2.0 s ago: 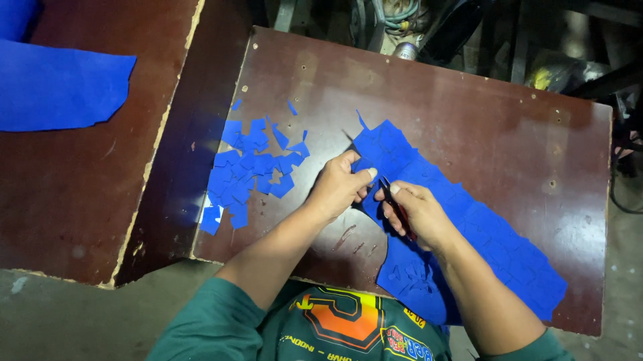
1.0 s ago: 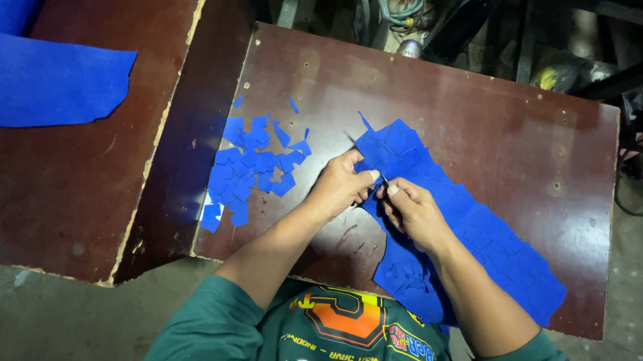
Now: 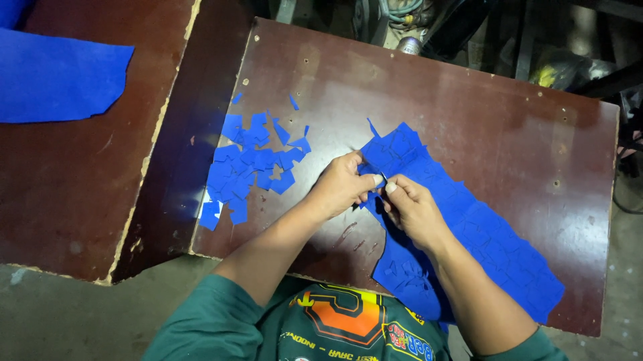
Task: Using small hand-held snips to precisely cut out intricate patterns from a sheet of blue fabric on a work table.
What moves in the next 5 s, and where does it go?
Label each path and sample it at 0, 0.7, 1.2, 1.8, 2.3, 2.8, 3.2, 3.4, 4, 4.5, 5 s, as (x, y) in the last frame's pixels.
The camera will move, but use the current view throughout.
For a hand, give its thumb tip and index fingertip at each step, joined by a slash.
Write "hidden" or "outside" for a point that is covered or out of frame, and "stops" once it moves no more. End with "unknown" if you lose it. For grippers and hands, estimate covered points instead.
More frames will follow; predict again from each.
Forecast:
small black thread snips: (387, 186) (389, 182) (390, 179) (392, 180) (406, 163) (397, 177) (384, 183) (383, 180) (378, 177) (404, 164) (392, 167)
blue fabric sheet with traced patterns: (457, 235) (455, 235) (450, 235) (449, 234) (445, 239) (440, 245) (440, 244) (439, 242) (435, 239) (448, 236) (446, 232)
left hand: (378, 179)/(380, 170) (372, 168)/(372, 168) (373, 172)/(374, 171) (375, 176)/(373, 168) (369, 173)/(369, 174) (366, 169)/(369, 164) (367, 168)/(368, 163) (367, 166)/(368, 163) (360, 155)/(365, 163) (376, 148)/(380, 147) (372, 146)/(377, 148)
right hand: (388, 184)/(379, 194) (391, 183)/(382, 196) (393, 180)/(387, 190) (395, 179)/(386, 188) (410, 162)/(396, 163) (403, 178)/(393, 173) (387, 182)/(373, 186) (386, 178)/(373, 182) (378, 170)/(368, 186) (406, 162)/(393, 169) (394, 164)/(385, 176)

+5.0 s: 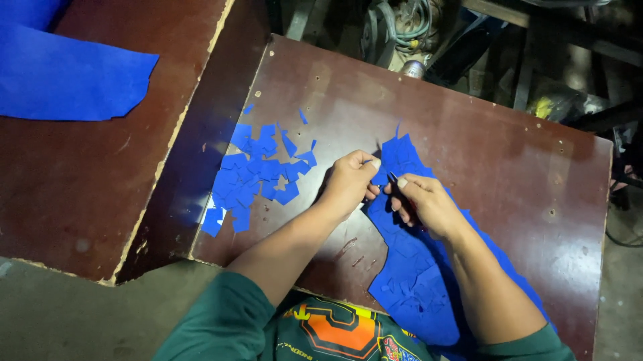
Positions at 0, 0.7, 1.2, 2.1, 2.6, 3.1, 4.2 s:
small black thread snips: (396, 186) (394, 176) (394, 176) (396, 176) (394, 176) (392, 176) (455, 209)
blue fabric sheet with traced patterns: (445, 253) (439, 247) (439, 247) (440, 247) (440, 248) (439, 248) (456, 268)
left hand: (377, 164)/(382, 166) (377, 166)/(382, 171) (377, 168)/(383, 172) (377, 169)/(382, 172) (379, 171)/(384, 174) (378, 174)/(384, 176) (389, 156)/(388, 154)
right hand: (398, 183)/(388, 194) (397, 178)/(387, 186) (397, 176)/(388, 185) (400, 179)/(390, 189) (399, 179)/(390, 189) (397, 178)/(388, 186) (461, 202)/(445, 199)

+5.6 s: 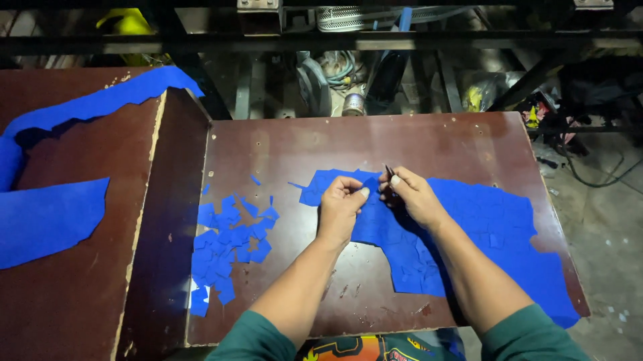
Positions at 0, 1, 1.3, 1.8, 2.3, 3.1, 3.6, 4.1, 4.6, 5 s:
small black thread snips: (391, 179) (401, 188) (402, 195) (398, 192) (398, 188) (384, 197) (387, 197) (383, 200) stops
right hand: (392, 179)/(381, 180) (401, 185)/(392, 181) (406, 184)/(392, 178) (400, 189)/(386, 179) (394, 191)/(387, 180) (387, 196)/(375, 192) (392, 195)/(384, 190) (388, 196)/(374, 193) (383, 196)/(373, 199) (383, 196)/(373, 200)

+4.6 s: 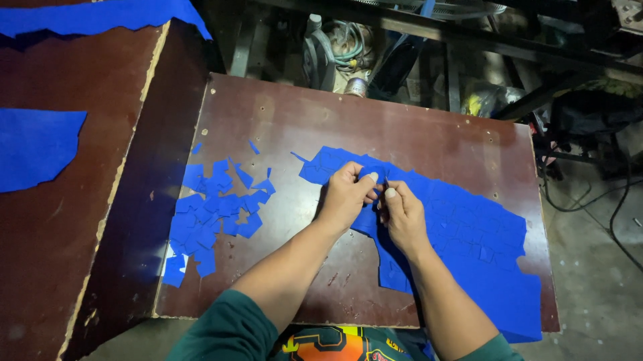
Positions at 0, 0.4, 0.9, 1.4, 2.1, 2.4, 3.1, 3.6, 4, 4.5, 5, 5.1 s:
small black thread snips: (386, 191) (386, 189) (389, 187) (389, 189) (390, 189) (407, 195) (410, 189) (388, 191) (384, 191) (385, 189) stops
small blue fabric cutout: (375, 175) (375, 176) (378, 179) (378, 179) (380, 182) (381, 184) (387, 187) (377, 176) stops
left hand: (376, 175)/(375, 180) (376, 176)/(375, 180) (379, 180)/(377, 183) (379, 181)/(377, 184) (380, 187)/(380, 189) (379, 192)/(381, 192) (384, 191)/(385, 189) (373, 175)/(373, 176) stops
right hand: (391, 188)/(378, 190) (390, 188)/(378, 191) (393, 187)/(380, 190) (395, 187)/(382, 191) (395, 187)/(384, 193) (412, 182)/(397, 180) (393, 188)/(396, 186) (392, 189)/(377, 189) stops

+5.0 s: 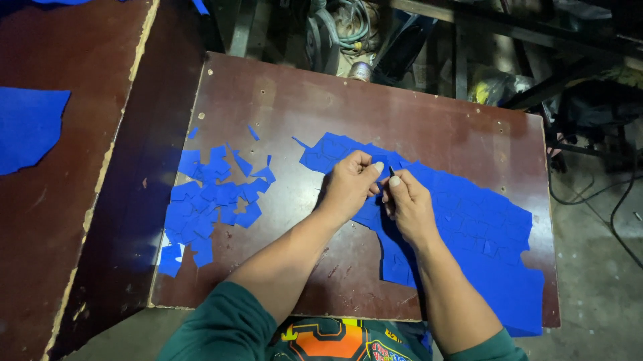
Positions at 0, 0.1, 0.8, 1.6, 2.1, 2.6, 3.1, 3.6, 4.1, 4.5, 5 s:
small black thread snips: (392, 178) (392, 178) (393, 180) (408, 184) (418, 179) (416, 177) (406, 181) (413, 181) (397, 182) stops
small blue fabric cutout: (382, 164) (382, 165) (384, 168) (386, 169) (392, 177) (385, 172) (384, 173) (391, 174) (386, 174) stops
left hand: (379, 164)/(378, 169) (380, 164)/(378, 169) (382, 168)/(380, 173) (383, 171)/(382, 176) (384, 183)/(390, 173) (383, 175)/(383, 172) (380, 175)/(386, 165) (386, 180)/(386, 177) (381, 171)/(381, 171) stops
right hand: (394, 177)/(381, 183) (395, 177)/(382, 183) (395, 179)/(381, 185) (416, 171)/(399, 172) (397, 181)/(403, 171) (405, 177)/(402, 173) (400, 183)/(396, 173) (392, 184)/(400, 181) (403, 179)/(388, 170) (397, 180)/(381, 178) (398, 181)/(384, 182)

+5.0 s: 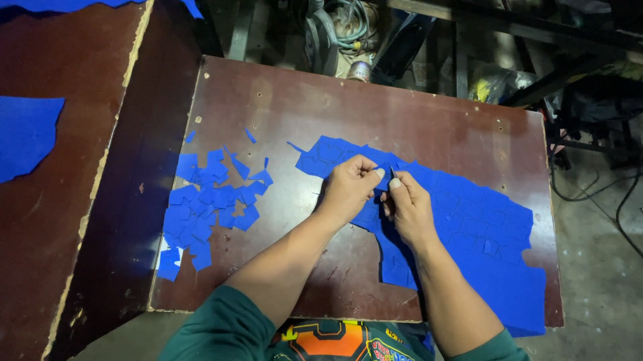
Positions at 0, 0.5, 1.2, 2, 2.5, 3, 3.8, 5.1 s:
small blue fabric cutout: (384, 171) (384, 172) (385, 174) (384, 172) (377, 164) (373, 161) (376, 165) (382, 168)
left hand: (380, 172)/(380, 173) (379, 174)/(379, 175) (378, 178)/(381, 177) (380, 178)/(382, 176) (374, 169)/(376, 165) (368, 164)/(369, 156) (372, 166)/(373, 159) (376, 170)/(379, 162)

